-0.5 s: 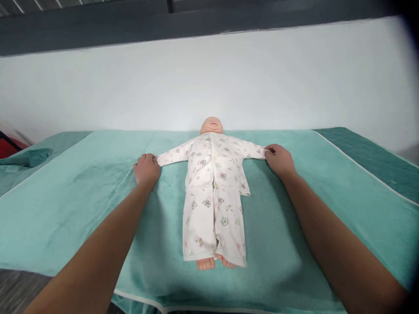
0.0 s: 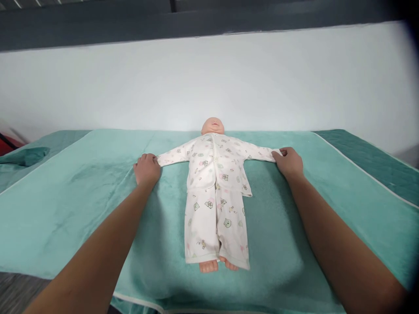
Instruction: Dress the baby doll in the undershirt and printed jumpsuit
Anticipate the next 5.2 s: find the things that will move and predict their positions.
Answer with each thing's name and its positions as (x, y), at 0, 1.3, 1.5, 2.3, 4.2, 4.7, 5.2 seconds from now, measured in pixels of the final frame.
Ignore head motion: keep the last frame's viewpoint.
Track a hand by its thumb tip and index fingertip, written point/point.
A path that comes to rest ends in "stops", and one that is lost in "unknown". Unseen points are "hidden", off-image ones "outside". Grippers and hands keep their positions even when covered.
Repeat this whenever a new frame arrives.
white jumpsuit with teal print: hidden hidden hidden hidden hidden (200, 218) (291, 191)
left hand: (154, 160)/(157, 159) (152, 161)/(156, 158) (149, 162)/(154, 158) (190, 165)/(192, 161) unknown
right hand: (275, 154)/(279, 152) (272, 148)/(272, 141) (245, 156)/(245, 159) (237, 161)/(237, 166) (249, 196)/(254, 172) (199, 226)/(224, 177) (294, 181)/(316, 149)

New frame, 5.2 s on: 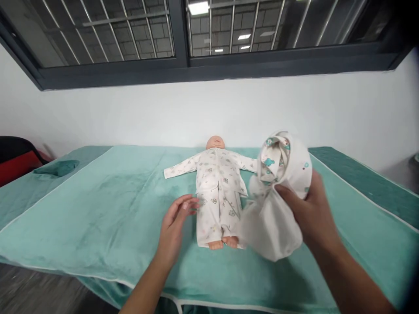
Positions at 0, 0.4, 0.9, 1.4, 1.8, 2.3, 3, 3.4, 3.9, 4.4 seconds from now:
white jumpsuit with teal print: (278, 194) (289, 198) (270, 174) stops
left hand: (187, 203)/(192, 196) (199, 172)/(199, 170) (212, 149)/(217, 148) (213, 150)/(218, 147) (214, 150)/(217, 150) (215, 150)/(219, 150) (216, 159)/(221, 156) (215, 162)/(221, 161) (219, 167)/(221, 169) (219, 164)/(215, 168)
right hand: (275, 184)/(290, 162) (275, 189)/(284, 170) (223, 151)/(220, 149) (223, 151)/(218, 148) (223, 151)/(219, 150) (225, 151)/(222, 149) (221, 149)/(220, 151) (220, 154)/(218, 157) (220, 160)/(217, 162) (221, 156)/(220, 161)

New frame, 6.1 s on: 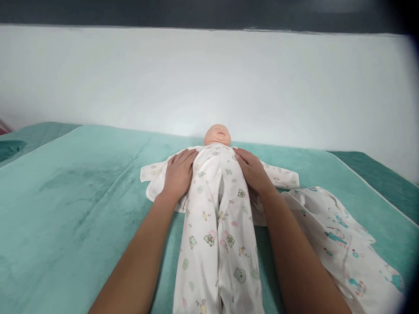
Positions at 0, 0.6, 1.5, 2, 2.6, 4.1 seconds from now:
cream printed baby shirt: (254, 194) (256, 192) (170, 190) (176, 195) (176, 196) (255, 189)
left hand: (192, 163)/(200, 153) (178, 163)/(186, 153) (185, 164)/(187, 155) (181, 170)/(184, 156) (182, 169)/(184, 155) (178, 168)/(177, 153)
right hand: (238, 155)/(230, 149) (257, 155)/(254, 156) (188, 160)/(186, 157) (197, 163)/(194, 159) (184, 163)/(186, 160) (265, 166)/(263, 154)

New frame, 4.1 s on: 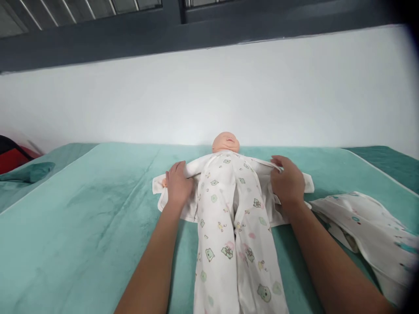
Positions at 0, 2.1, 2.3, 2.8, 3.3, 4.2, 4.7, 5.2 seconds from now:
cream printed baby shirt: (267, 194) (275, 205) stops
cream printed baby pants: (234, 237) (234, 237) (234, 237) (224, 234) (227, 237) stops
left hand: (188, 177)/(186, 162) (224, 156)/(224, 155) (205, 160)/(206, 159) (216, 164)/(210, 164) (217, 165)/(209, 169) (212, 163)/(202, 178) (207, 161)/(196, 178) (207, 161)/(198, 178)
right hand: (276, 169)/(272, 157) (271, 156)/(266, 151) (242, 163)/(240, 158) (232, 170)/(233, 159) (231, 176)/(236, 167) (232, 173)/(255, 179) (237, 185)/(247, 183) (236, 192)/(247, 189)

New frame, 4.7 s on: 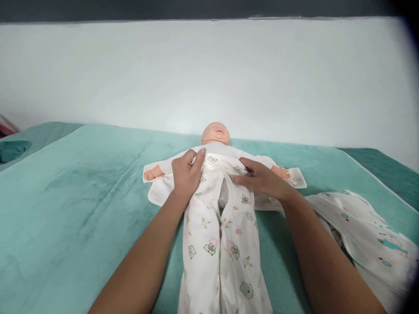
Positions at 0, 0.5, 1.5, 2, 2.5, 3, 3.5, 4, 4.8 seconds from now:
cream printed baby pants: (221, 232) (220, 233) (219, 252) (221, 256) (220, 258) (219, 247) (217, 250) (220, 257) (226, 274)
left hand: (202, 151)/(190, 168) (202, 151)/(191, 169) (199, 211)/(193, 194) (195, 210)/(191, 214) (205, 247)/(194, 207) (192, 229)/(184, 240) (200, 248)/(194, 225) (191, 255)/(180, 262) outside/(207, 273)
right hand: (232, 178)/(243, 177) (231, 185)/(242, 182) (242, 220)/(252, 215) (252, 216)/(258, 223) (247, 243)/(246, 223) (251, 239)/(263, 251) (242, 264)/(241, 238) (256, 264)/(265, 276) outside/(252, 283)

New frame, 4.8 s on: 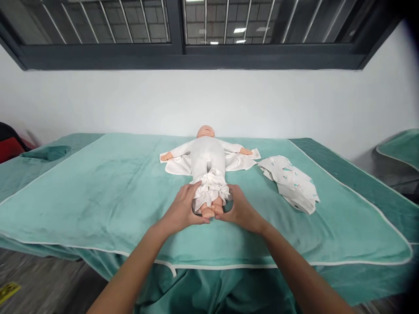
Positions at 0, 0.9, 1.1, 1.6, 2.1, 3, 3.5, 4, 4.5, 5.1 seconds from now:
cream printed baby pants: (211, 189) (210, 215) (206, 239) (223, 227) (192, 204) (180, 180) (171, 169) (153, 195) (162, 210) (162, 210)
left hand: (208, 222)/(202, 182) (187, 216)/(207, 187) (151, 301)/(190, 222) (179, 185)/(182, 172) (172, 120)/(162, 108) unknown
right hand: (216, 216)/(223, 187) (251, 213)/(220, 192) (267, 255)/(242, 217) (252, 175)/(250, 162) (240, 131)/(244, 105) unknown

